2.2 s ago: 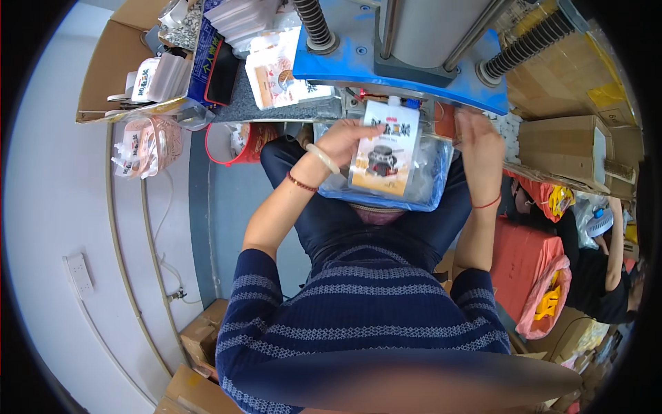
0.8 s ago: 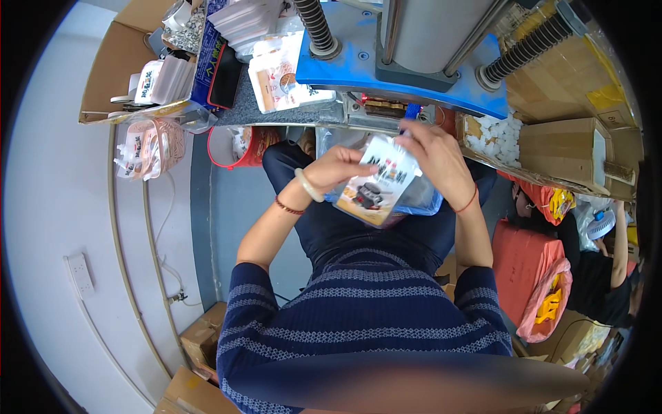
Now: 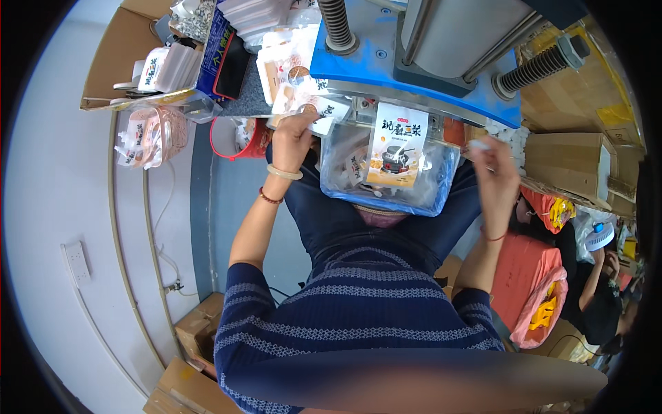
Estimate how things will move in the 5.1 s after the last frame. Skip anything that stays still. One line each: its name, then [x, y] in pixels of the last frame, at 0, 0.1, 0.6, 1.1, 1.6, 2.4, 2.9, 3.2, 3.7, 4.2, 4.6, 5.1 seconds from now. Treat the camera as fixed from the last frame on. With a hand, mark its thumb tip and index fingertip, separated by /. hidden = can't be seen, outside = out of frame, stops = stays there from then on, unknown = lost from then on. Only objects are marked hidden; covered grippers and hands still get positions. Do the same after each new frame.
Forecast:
printed white pouch: [309, 107] [335, 118] [380, 185] [380, 187] [383, 145] [393, 147] [390, 153] stops
printed white pouch: hidden hidden [302, 79] [302, 79] [302, 79] [302, 79] [302, 79] [302, 79] [296, 78] [307, 101] [317, 103] [352, 141]
white plastic spout: [477, 146] [425, 159] [408, 145] hidden hidden hidden hidden hidden hidden hidden hidden hidden
white plastic spout: hidden hidden hidden hidden [449, 158] [402, 105] hidden hidden hidden hidden hidden hidden
left hand: [312, 130]/[319, 117] [321, 134]/[330, 121] [379, 169]/[382, 171] [375, 174]/[379, 174] [376, 152]/[377, 150] [390, 126]/[396, 131] [361, 123]/[365, 123] [302, 112]/[306, 110] [311, 93]/[306, 79] [314, 127]/[318, 101] [315, 117]/[324, 100] [350, 152]/[353, 141]
right hand: [474, 152]/[479, 143] [433, 164]/[436, 154] [412, 150]/[413, 135] [488, 138]/[489, 133] [456, 162]/[459, 151] [458, 141]/[461, 132] [393, 169]/[392, 166] [367, 172]/[362, 167] [371, 179]/[369, 176] [400, 186]/[394, 175] [391, 168]/[395, 163] [412, 181]/[413, 170]

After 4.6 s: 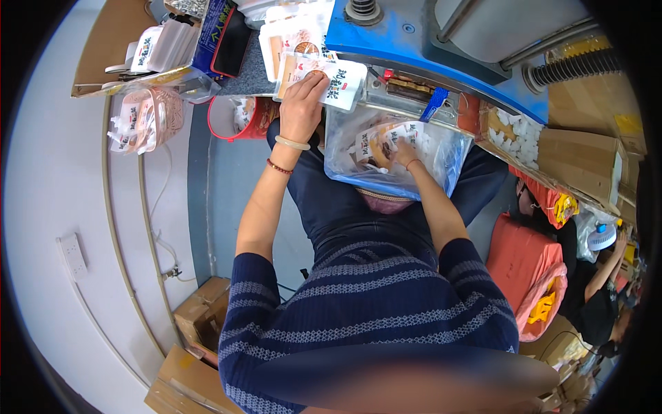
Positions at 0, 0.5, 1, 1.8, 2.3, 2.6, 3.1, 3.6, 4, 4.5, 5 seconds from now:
printed white pouch: [323, 81] [362, 123] [397, 152] [411, 128] [411, 128] hidden hidden hidden hidden hidden hidden
printed white pouch: hidden [307, 54] [307, 54] [307, 54] [356, 117] [398, 147] [409, 130] [410, 126] [410, 126] hidden hidden
printed white pouch: hidden hidden hidden hidden [307, 54] [307, 54] [307, 54] [323, 82] [361, 123] [393, 164] [409, 131]
white plastic spout: hidden [421, 159] [424, 138] hidden hidden hidden hidden hidden hidden hidden hidden
white plastic spout: hidden hidden hidden hidden [422, 145] [410, 125] hidden hidden hidden hidden hidden
white plastic spout: hidden hidden hidden hidden hidden hidden hidden [533, 124] [414, 136] [424, 114] hidden
left hand: [319, 96]/[330, 78] [358, 134]/[361, 123] [384, 155]/[387, 153] [356, 85]/[348, 73] [340, 122]/[344, 112] [379, 144]/[379, 137] [404, 113]/[409, 113] [326, 106]/[325, 83] [345, 131]/[351, 118] [392, 144]/[397, 148] [359, 85]/[350, 75]
right hand: [395, 151]/[399, 146] [422, 167]/[424, 156] [433, 146]/[432, 131] [500, 115]/[502, 105] [434, 155]/[437, 142] [420, 133]/[422, 116] [495, 126]/[497, 121] [525, 128]/[526, 121] [416, 145]/[415, 130] [442, 122]/[444, 111] [495, 126]/[494, 118]

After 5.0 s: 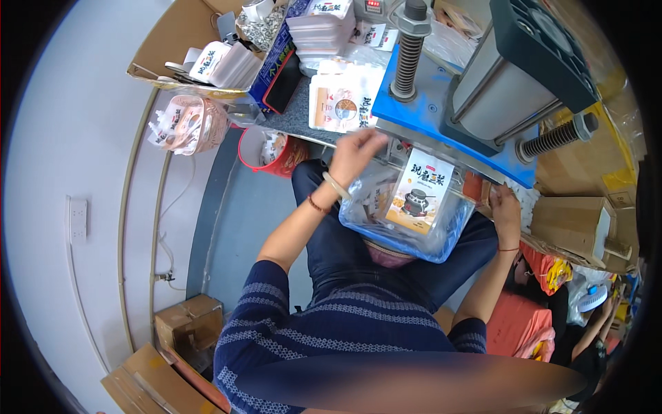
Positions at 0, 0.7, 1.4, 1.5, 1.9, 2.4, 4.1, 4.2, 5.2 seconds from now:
printed white pouch: [346, 109] [389, 180] [417, 192] [418, 194] [413, 212] [418, 194] hidden hidden hidden
printed white pouch: hidden [346, 108] [346, 108] [346, 108] [346, 108] [346, 108] [404, 218] [407, 214] [424, 186]
printed white pouch: hidden hidden hidden hidden hidden hidden [349, 115] [349, 115] [391, 188]
white plastic spout: hidden [432, 202] [439, 176] [436, 178] [440, 182] [435, 189] hidden hidden hidden
left hand: [383, 146]/[377, 136] [376, 187]/[384, 175] [406, 198]/[408, 195] [405, 197]/[406, 195] [412, 204]/[417, 204] [403, 199]/[402, 194] [400, 206]/[404, 207] [403, 198]/[408, 200] [377, 190]/[385, 180]
right hand: [496, 193]/[496, 185] [445, 207]/[445, 194] [443, 179]/[444, 172] [441, 180]/[443, 174] [444, 183]/[446, 177] [439, 189]/[442, 180] [430, 200]/[430, 192] [443, 194]/[444, 185] [426, 202]/[431, 188]

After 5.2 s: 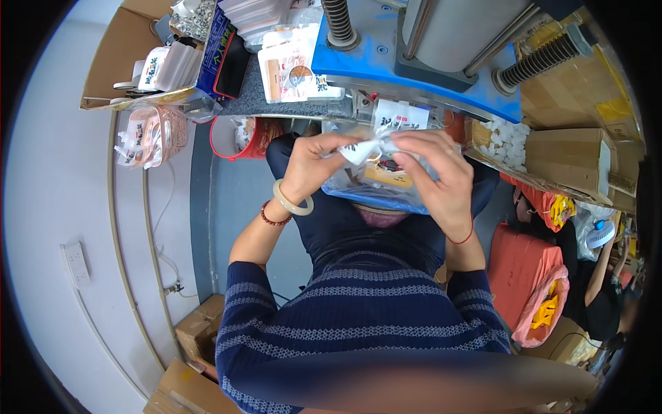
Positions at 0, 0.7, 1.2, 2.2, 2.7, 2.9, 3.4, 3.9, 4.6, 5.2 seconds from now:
printed white pouch: [362, 149] [397, 144] [397, 144] hidden hidden hidden hidden hidden hidden hidden
printed white pouch: [301, 78] [301, 78] [347, 128] [395, 146] [395, 146] hidden hidden hidden hidden hidden
printed white pouch: hidden hidden [302, 76] [293, 77] [362, 140] [382, 163] [399, 146] [399, 140] hidden hidden
printed white pouch: hidden hidden hidden hidden [299, 75] [299, 75] [299, 75] [311, 116] [381, 181] [397, 143]
white plastic spout: hidden hidden hidden hidden [405, 142] [400, 157] hidden hidden hidden hidden
white plastic spout: hidden hidden hidden hidden hidden hidden hidden [500, 133] [403, 144] hidden
left hand: [350, 153]/[356, 141] [364, 117]/[364, 113] [330, 137]/[337, 128] [334, 107]/[325, 85] [343, 151]/[351, 137] [366, 167]/[370, 163] [388, 125]/[395, 127] [309, 132]/[320, 116] [381, 175]/[381, 177] [330, 104]/[321, 83]
right hand: [403, 158]/[405, 142] [493, 134]/[496, 127] [406, 168]/[408, 156] [494, 131]/[501, 120] [409, 158]/[414, 140] [409, 161]/[407, 145] [480, 125]/[486, 108] [501, 140]/[500, 129] [411, 151]/[414, 141] [488, 131]/[487, 110]

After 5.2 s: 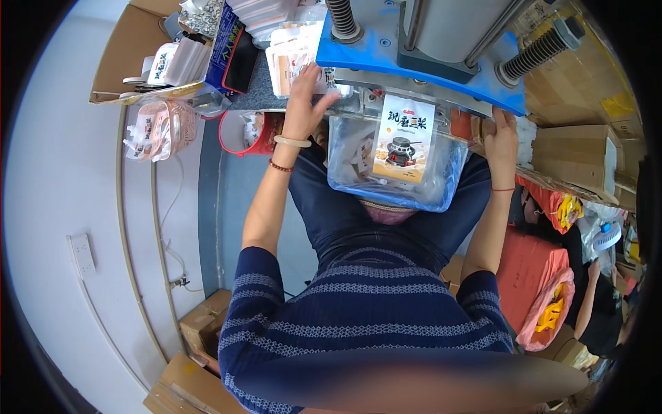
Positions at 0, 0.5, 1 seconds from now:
printed white pouch: [302, 72] [361, 136] [395, 165]
white plastic spout: hidden [419, 151] [418, 122]
left hand: [337, 100]/[328, 80] [352, 143]/[355, 133] [391, 152]/[395, 155]
right hand: [494, 128]/[493, 107] [424, 159]/[428, 144] [437, 133]/[440, 122]

